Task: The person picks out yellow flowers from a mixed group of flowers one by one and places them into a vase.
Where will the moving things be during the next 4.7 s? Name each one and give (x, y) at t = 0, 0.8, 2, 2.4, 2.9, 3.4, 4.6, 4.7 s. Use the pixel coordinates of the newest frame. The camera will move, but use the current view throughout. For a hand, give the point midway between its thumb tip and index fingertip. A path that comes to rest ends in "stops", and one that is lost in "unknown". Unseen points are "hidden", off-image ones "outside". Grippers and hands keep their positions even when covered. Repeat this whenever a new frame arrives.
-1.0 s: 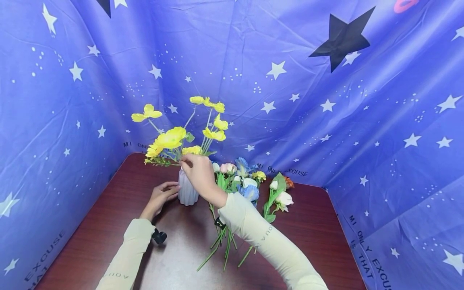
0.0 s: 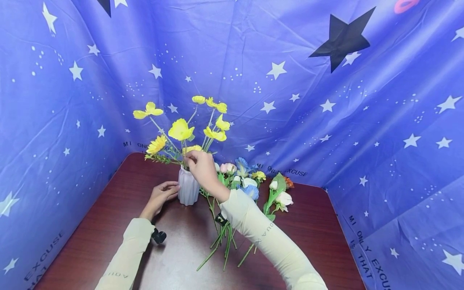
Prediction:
right hand: (189, 158) (190, 164) (192, 162) (193, 161) (195, 162) (209, 154) (265, 151) (269, 154)

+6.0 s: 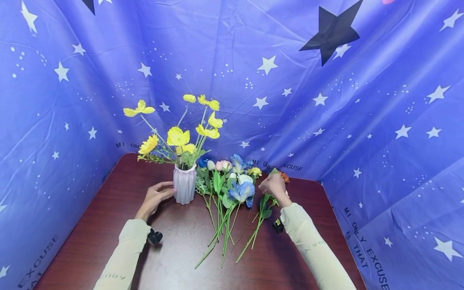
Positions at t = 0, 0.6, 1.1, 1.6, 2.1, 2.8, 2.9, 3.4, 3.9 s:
right hand: (266, 189) (263, 195) (259, 197) (259, 196) (260, 198) (261, 199) (261, 199) (263, 196) (265, 195)

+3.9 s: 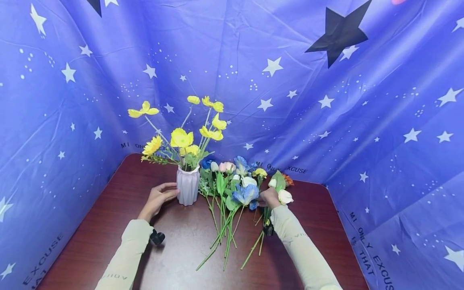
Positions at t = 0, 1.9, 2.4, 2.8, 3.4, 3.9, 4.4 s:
pale yellow carnation: (260, 176) (266, 172) (265, 170) (269, 165) (274, 153) (278, 142) (287, 127)
right hand: (269, 197) (274, 194) (271, 192) (272, 191) (274, 177) (277, 168) (283, 155)

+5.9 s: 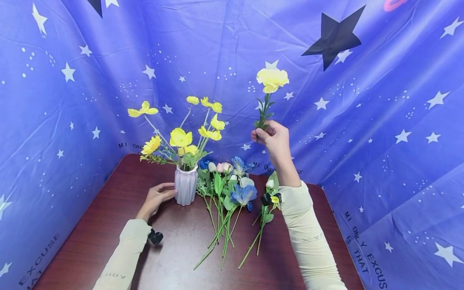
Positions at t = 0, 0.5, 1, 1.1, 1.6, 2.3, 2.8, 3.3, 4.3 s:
pale yellow carnation: (269, 93) (264, 91) (266, 96) (265, 98) (252, 109) (233, 115) (220, 125) (214, 127) (202, 141)
right hand: (262, 128) (249, 121) (238, 116) (236, 115) (224, 121) (215, 137) (209, 146) (205, 149) (201, 156)

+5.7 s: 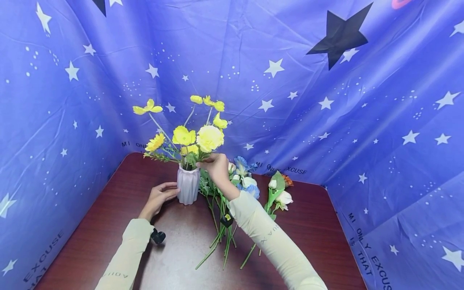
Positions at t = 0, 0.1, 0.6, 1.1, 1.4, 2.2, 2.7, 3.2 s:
pale yellow carnation: (207, 145) (207, 145) (207, 146) (204, 147) (200, 147) (200, 148) (196, 149) (191, 149)

